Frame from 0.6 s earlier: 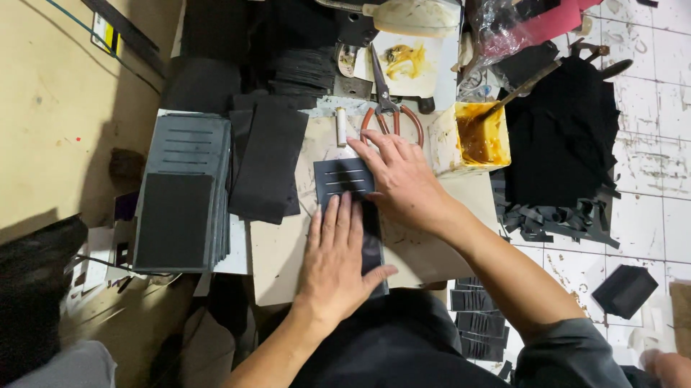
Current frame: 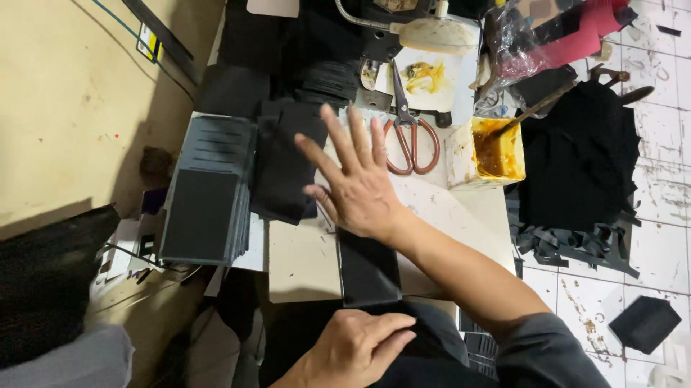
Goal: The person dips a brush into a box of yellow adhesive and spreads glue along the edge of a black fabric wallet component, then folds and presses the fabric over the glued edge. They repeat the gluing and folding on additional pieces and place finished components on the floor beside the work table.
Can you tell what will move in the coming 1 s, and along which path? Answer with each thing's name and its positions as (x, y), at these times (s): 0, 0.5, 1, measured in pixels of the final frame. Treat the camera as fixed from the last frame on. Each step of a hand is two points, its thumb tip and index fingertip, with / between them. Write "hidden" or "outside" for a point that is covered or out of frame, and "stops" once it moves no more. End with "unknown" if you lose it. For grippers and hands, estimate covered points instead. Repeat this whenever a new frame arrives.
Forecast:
left hand: (409, 333)/(409, 322) (291, 268)/(285, 244) (339, 248)/(320, 216)
right hand: (304, 185)/(302, 135) (320, 263)/(314, 201) (478, 219)/(422, 169)

